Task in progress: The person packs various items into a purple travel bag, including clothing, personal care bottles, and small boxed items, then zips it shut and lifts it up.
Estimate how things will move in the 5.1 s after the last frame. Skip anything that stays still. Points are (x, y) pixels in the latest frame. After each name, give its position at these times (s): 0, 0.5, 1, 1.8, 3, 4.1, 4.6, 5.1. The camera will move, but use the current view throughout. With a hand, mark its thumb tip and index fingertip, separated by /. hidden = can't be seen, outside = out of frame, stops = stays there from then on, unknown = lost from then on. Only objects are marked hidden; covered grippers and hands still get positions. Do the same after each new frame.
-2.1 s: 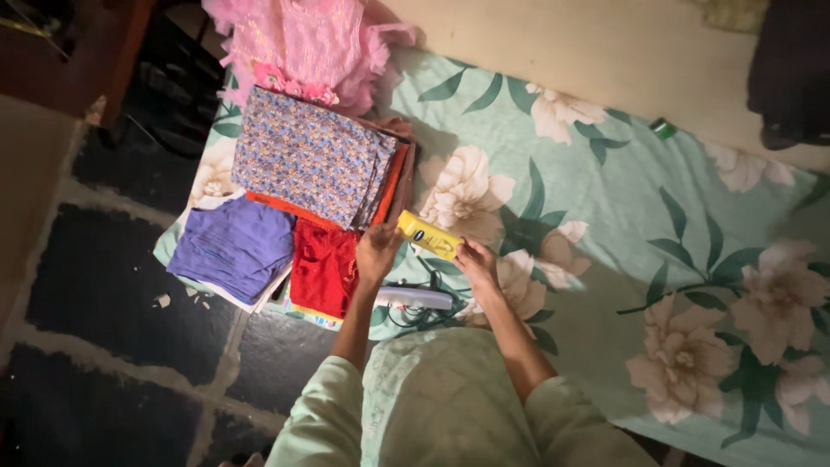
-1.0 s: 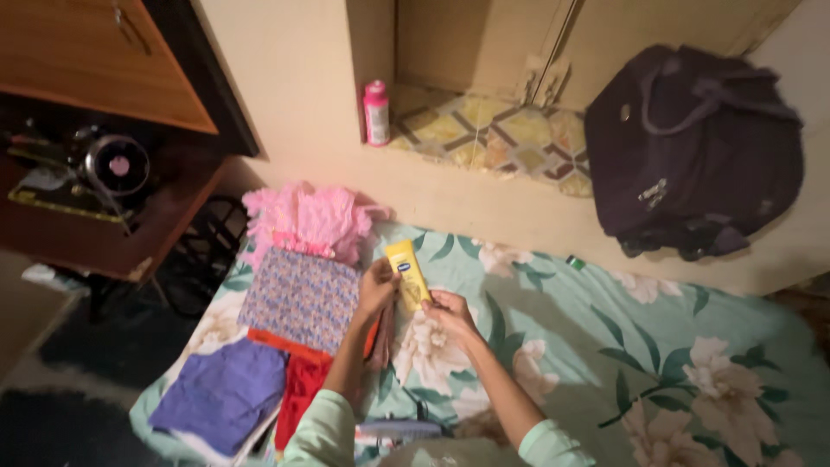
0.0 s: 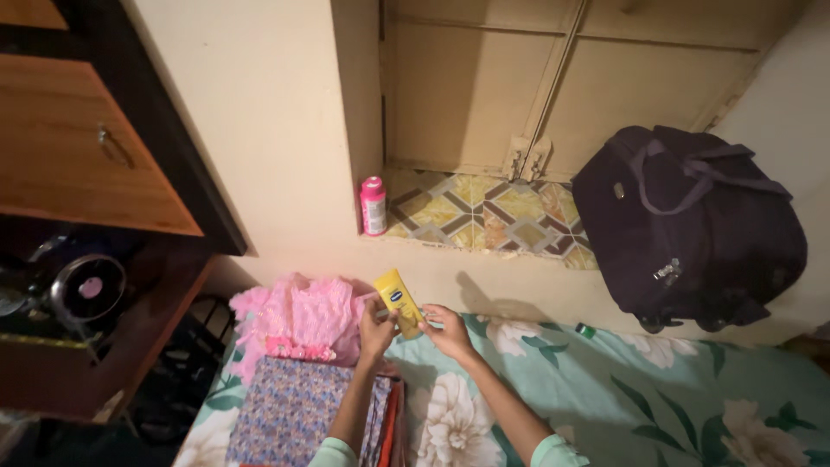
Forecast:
yellow Vaseline lotion tube: (399, 304) (395, 245) (397, 223) (395, 213) (404, 206) stops
left hand: (396, 310)/(388, 297) (393, 253)/(386, 241) (397, 231)/(390, 222) (390, 225)/(384, 224) (405, 310)/(399, 302) outside outside outside
right hand: (421, 324)/(424, 306) (404, 285)/(405, 263) (400, 267)/(404, 240) (400, 253)/(403, 227) (417, 279)/(422, 270) outside outside outside

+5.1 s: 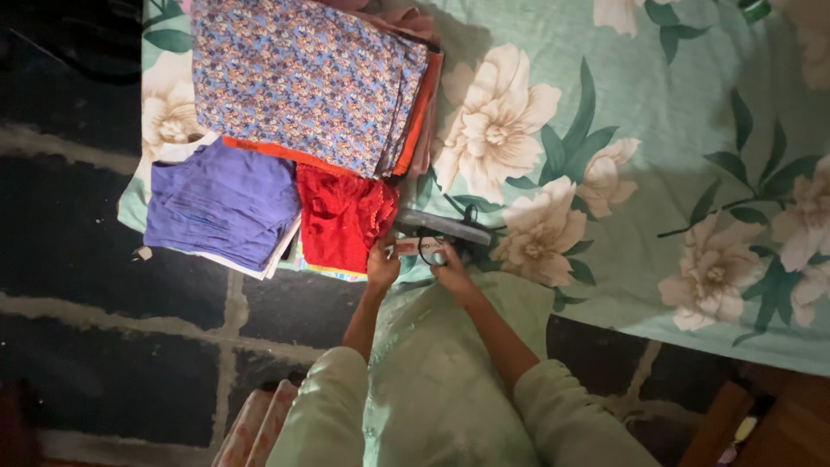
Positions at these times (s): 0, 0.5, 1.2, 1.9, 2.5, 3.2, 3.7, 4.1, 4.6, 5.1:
white and red toothpaste box: (415, 246) (428, 248) (439, 261) (420, 244) (413, 228) (431, 229) (453, 225) (467, 212) (485, 203) (514, 148)
lavender comb: (445, 227) (456, 214) stops
coiled black cord: (434, 243) (452, 235) (457, 268) (436, 245) (450, 247) stops
left hand: (396, 245)/(393, 235) (415, 244)/(411, 242) (419, 251)/(414, 241) (405, 239)/(393, 227) (409, 250)/(399, 236) (411, 253)/(405, 238) (428, 240)/(419, 226) (433, 223)/(426, 210) (449, 219)/(440, 199) (464, 176)/(463, 143)
right hand: (432, 269)/(438, 242) (446, 252)/(452, 234) (485, 265)/(481, 257) (454, 246)/(451, 242) (425, 221)/(418, 192) (454, 233)/(444, 211) (478, 220)/(481, 195) (494, 213)/(496, 185) (518, 204)/(517, 175) (563, 151)/(568, 110)

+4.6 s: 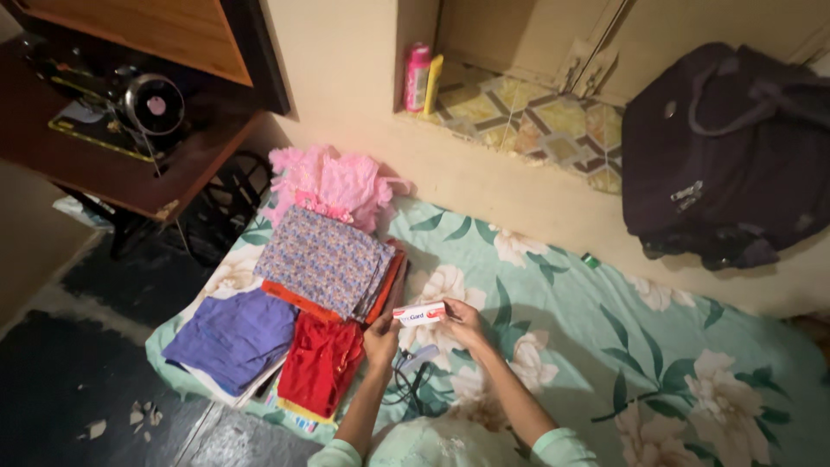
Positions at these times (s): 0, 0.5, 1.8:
white and red toothpaste box: (419, 314) (426, 265) (439, 144)
left hand: (396, 321)/(393, 312) (401, 273)/(402, 260) (415, 147)/(413, 139)
right hand: (437, 315)/(437, 298) (449, 269)/(450, 254) (458, 150)/(463, 138)

